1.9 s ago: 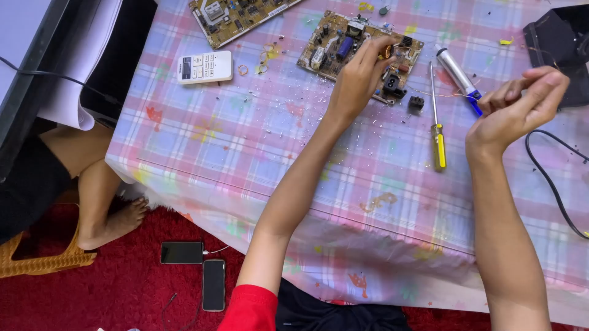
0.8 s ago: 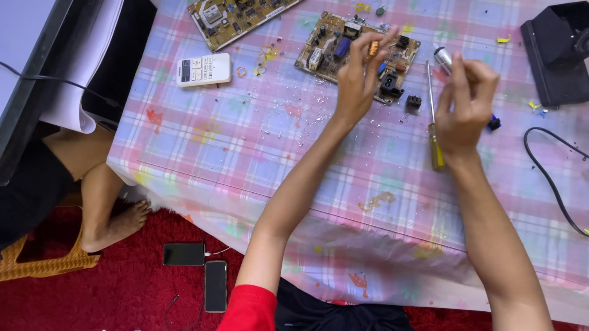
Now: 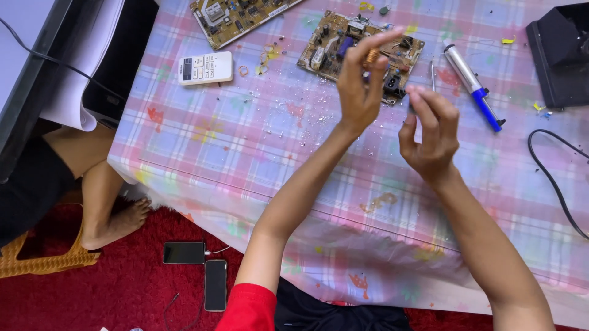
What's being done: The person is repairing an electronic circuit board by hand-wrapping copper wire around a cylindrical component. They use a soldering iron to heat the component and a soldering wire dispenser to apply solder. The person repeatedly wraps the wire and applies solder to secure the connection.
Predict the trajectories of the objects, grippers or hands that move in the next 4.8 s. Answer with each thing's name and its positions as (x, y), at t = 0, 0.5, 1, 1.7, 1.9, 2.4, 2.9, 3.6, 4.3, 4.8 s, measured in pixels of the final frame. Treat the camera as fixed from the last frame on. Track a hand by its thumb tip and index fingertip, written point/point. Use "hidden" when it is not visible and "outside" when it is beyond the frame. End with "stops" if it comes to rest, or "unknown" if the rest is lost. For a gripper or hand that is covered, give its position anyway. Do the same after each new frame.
copper-wound ring inductor: (372, 57) (408, 64) (417, 65) (401, 53) (398, 49) (406, 56) (417, 68) (422, 74) (407, 63) (405, 58)
thin copper wire strand: (401, 72) (428, 76) (529, 75) (502, 70) (505, 55) (514, 58) (493, 48) (505, 61) (422, 78) (410, 94)
left hand: (386, 59)/(391, 35) (420, 74)/(413, 57) (421, 77)/(426, 56) (405, 64)/(402, 46) (400, 58)/(399, 42) (411, 67)/(410, 50) (420, 79)/(420, 62) (425, 84)/(426, 68) (410, 72)/(411, 54) (403, 68)/(406, 57)
right hand: (415, 113)/(415, 95) (432, 80)/(426, 79) (424, 83)/(424, 81) (427, 79)/(427, 67) (430, 78)/(429, 73) (433, 81)/(429, 72) (420, 86)/(418, 89) (428, 83)/(438, 74) (433, 86)/(430, 90) (401, 109)/(401, 111)

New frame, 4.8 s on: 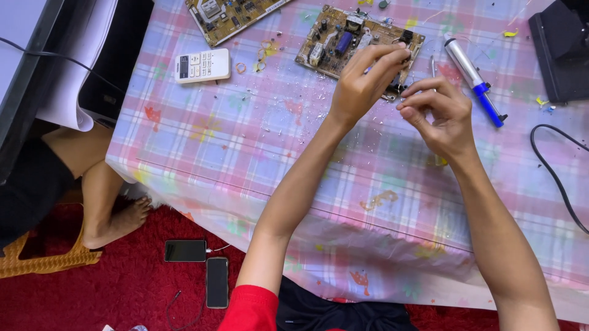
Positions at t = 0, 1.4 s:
copper-wound ring inductor: (405, 53) (367, 36)
thin copper wire strand: (410, 90) (391, 85)
left hand: (402, 64)/(406, 52) (372, 43)/(368, 30)
right hand: (401, 106)/(401, 108) (370, 134)/(388, 134)

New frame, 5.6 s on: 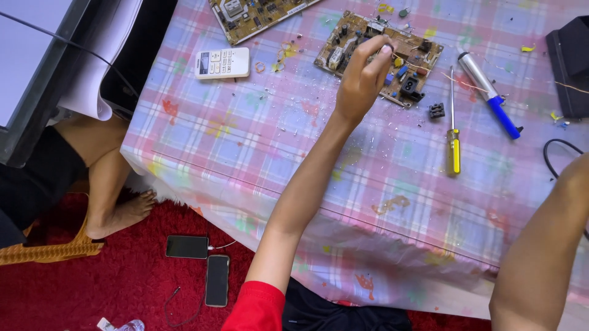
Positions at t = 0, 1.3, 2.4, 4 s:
copper-wound ring inductor: (387, 49) (455, 80) (442, 76) (368, 31)
thin copper wire strand: hidden (533, 164) (520, 170) (444, 62)
left hand: (389, 56)/(390, 45) (408, 52)/(399, 33) (439, 87)/(445, 65) (376, 40)/(372, 23)

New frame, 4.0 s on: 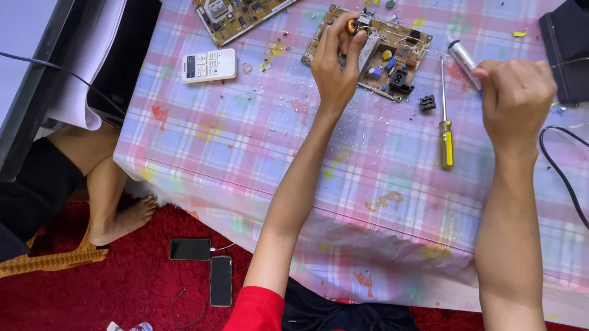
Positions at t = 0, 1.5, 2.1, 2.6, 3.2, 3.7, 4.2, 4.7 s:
copper-wound ring inductor: (352, 27) (382, 39) (385, 58) (360, 33) (371, 40) (381, 48) (362, 25) (415, 50)
thin copper wire strand: (433, 54) hidden (401, 64) (468, 73) (492, 95) (519, 120) (494, 1) (523, 118)
left hand: (360, 35)/(356, 18) (388, 47)/(386, 27) (375, 48)/(385, 42) (369, 40)/(363, 22) (399, 51)/(409, 41) (386, 55)/(385, 34) (368, 35)/(366, 17) (419, 59)/(424, 39)

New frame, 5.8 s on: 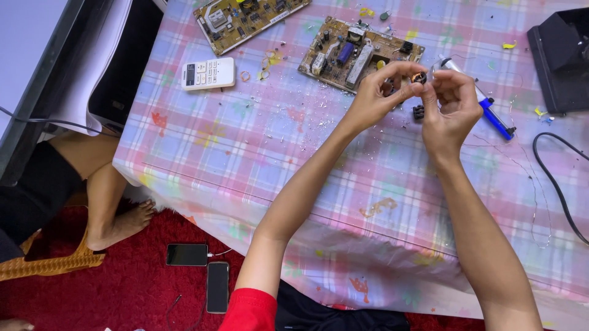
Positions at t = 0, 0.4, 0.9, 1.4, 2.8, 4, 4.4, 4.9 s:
copper-wound ring inductor: (419, 79) (392, 52) (416, 74) (407, 74) hidden (502, 54) (514, 55) (519, 64)
thin copper wire strand: (511, 158) (492, 141) (489, 148) (418, 82) (442, 42) (464, 50) (488, 61) (487, 67)
left hand: (421, 87)/(425, 73) (395, 65)/(396, 47) (417, 84)/(421, 69) (410, 78)/(412, 65) (396, 74)/(404, 67) (422, 86)/(421, 75) (423, 88)/(428, 88) (417, 94)/(408, 89)
right hand: (423, 80)/(435, 76) (418, 79)/(417, 73) (421, 78)/(427, 69) (420, 82)/(416, 88) (407, 91)/(406, 92) (529, 68)/(518, 70) (531, 66)/(525, 69) (550, 69)/(539, 71)

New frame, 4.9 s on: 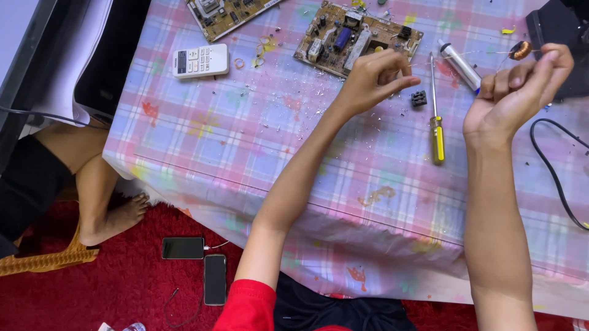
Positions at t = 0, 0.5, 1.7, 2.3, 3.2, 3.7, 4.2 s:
copper-wound ring inductor: (520, 50) (508, 40) (454, 66) (452, 55) (436, 59) (454, 59) (440, 56)
thin copper wire strand: (488, 52) (547, 47) hidden hidden (517, 49) (555, 34) (572, 43)
left hand: (417, 81)/(407, 76) (407, 82)/(402, 63) (447, 58)/(459, 52) (446, 59)/(458, 44) (437, 63)/(442, 43) (457, 58)/(461, 43) (444, 59)/(447, 44)
right hand: (552, 54)/(540, 57) (573, 63)/(562, 60) (448, 75)/(453, 73) (470, 67)/(468, 68) (549, 52)/(535, 59) (505, 59)/(498, 42) (531, 52)/(531, 53)

